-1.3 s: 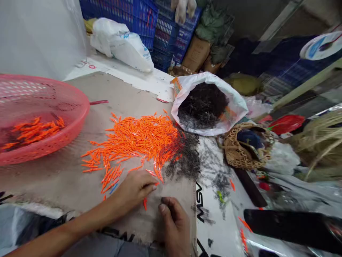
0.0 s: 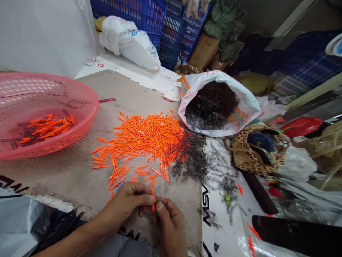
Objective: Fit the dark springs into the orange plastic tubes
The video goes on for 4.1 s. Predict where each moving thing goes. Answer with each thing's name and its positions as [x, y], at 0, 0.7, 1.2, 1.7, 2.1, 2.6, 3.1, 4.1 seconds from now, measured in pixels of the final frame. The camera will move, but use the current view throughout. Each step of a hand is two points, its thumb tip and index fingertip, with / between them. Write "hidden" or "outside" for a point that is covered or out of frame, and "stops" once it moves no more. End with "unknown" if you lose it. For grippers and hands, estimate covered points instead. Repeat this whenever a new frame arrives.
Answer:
orange plastic tube: [153, 201] [140, 180] [143, 179] [147, 178] [149, 177] [148, 183] [144, 186] [140, 184]
orange plastic tube: hidden hidden hidden hidden [160, 188] [157, 191] [156, 191] [150, 191]
left hand: [156, 199]/[154, 208] [146, 174]/[146, 178] [152, 167]/[154, 171] [156, 169]/[157, 174] [155, 187]/[159, 188] [160, 195]/[158, 198] [157, 192]/[153, 202] [154, 190]/[147, 199]
right hand: [159, 202]/[151, 207] [171, 195]/[167, 192] [174, 175]/[169, 180] [176, 195]/[175, 200] [173, 195]/[169, 197] [161, 197]/[157, 200] [161, 202]/[156, 204] [156, 200]/[151, 198]

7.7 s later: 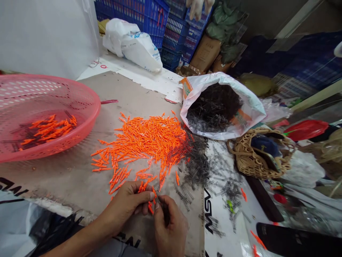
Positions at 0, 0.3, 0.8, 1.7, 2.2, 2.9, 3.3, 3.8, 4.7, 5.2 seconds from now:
orange plastic tube: [141, 188] [141, 187] [140, 191] [130, 170] [136, 175] [144, 180] [141, 181] [140, 184] [142, 186] hidden
orange plastic tube: [145, 186] [144, 186] [144, 190] [133, 171] [139, 175] [147, 179] [145, 181] [143, 184] [144, 185] hidden
orange plastic tube: [155, 193] [154, 194] [154, 196] hidden hidden [146, 181] [143, 183] [141, 186] [143, 187] hidden
orange plastic tube: hidden hidden hidden [150, 180] [156, 182] [156, 191] [152, 191] [152, 190] [153, 193] hidden
left hand: [156, 193]/[153, 199] [154, 193]/[152, 204] [156, 197]/[155, 202] [139, 177]/[137, 180] [148, 181]/[151, 185] [156, 190]/[156, 187] [155, 189]/[152, 195] [154, 189]/[150, 198] [156, 189]/[151, 202] unknown
right hand: [159, 206]/[155, 203] [158, 204]/[151, 204] [154, 203]/[154, 210] [161, 190]/[153, 188] [172, 186]/[163, 182] [166, 194]/[160, 191] [158, 199]/[157, 192] [157, 200]/[153, 197] [157, 199]/[148, 206] [185, 210]/[181, 210]

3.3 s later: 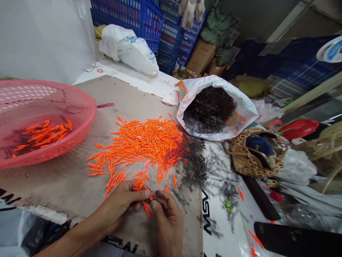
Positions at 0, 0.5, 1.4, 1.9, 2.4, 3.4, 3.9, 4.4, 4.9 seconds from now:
orange plastic tube: hidden hidden hidden [147, 206] [147, 206] [151, 215] [149, 205] stops
small dark spring: hidden hidden hidden hidden hidden [163, 209] [152, 213] stops
right hand: [155, 202]/[154, 195] [155, 203]/[151, 200] [155, 202]/[146, 210] [183, 212]/[179, 212] [192, 194]/[186, 192] [165, 212]/[161, 212] [155, 212]/[151, 215] [155, 214]/[149, 217] [154, 216]/[149, 215]

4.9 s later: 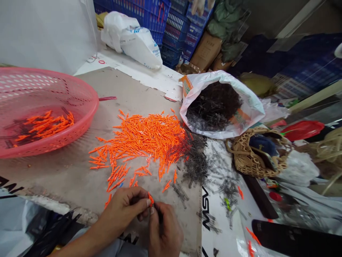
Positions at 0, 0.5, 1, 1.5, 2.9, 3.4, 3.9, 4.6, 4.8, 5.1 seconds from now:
orange plastic tube: [151, 200] [151, 202] [151, 201] [149, 205] [109, 180] [128, 183] [142, 185] [139, 182] [139, 188] hidden
left hand: [152, 201]/[149, 210] [152, 201]/[149, 211] [152, 203]/[150, 213] [152, 201]/[147, 212] [110, 185]/[112, 184] [119, 205]/[130, 197] [144, 188]/[149, 189] [150, 186]/[150, 192] [142, 187]/[141, 192] [142, 193]/[144, 196]
right hand: [155, 210]/[150, 209] [156, 207]/[149, 212] [156, 210]/[150, 212] [154, 207]/[147, 216] unknown

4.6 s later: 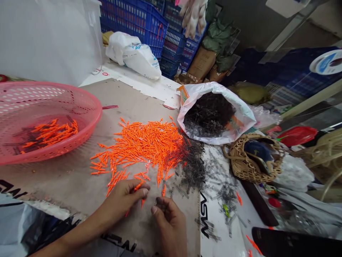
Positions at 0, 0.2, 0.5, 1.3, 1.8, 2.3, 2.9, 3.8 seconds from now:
orange plastic tube: [138, 186] [138, 193] hidden hidden [140, 198] [136, 198] [134, 195] [126, 197]
orange plastic tube: [143, 201] [143, 201] [146, 196] [153, 208] [151, 210] [148, 207] [148, 202] [129, 193]
left hand: [149, 190]/[149, 196] [142, 192]/[141, 198] [142, 198]/[143, 201] [147, 210]/[151, 212] [154, 206]/[149, 218] [149, 209]/[147, 212] [149, 201]/[143, 210] [136, 188]/[135, 195]
right hand: [155, 209]/[154, 204] [158, 211]/[154, 206] [161, 209]/[156, 208] [166, 210]/[163, 206] [156, 212]/[152, 209] [151, 211]/[148, 210] [152, 211]/[150, 210] [166, 210]/[167, 207]

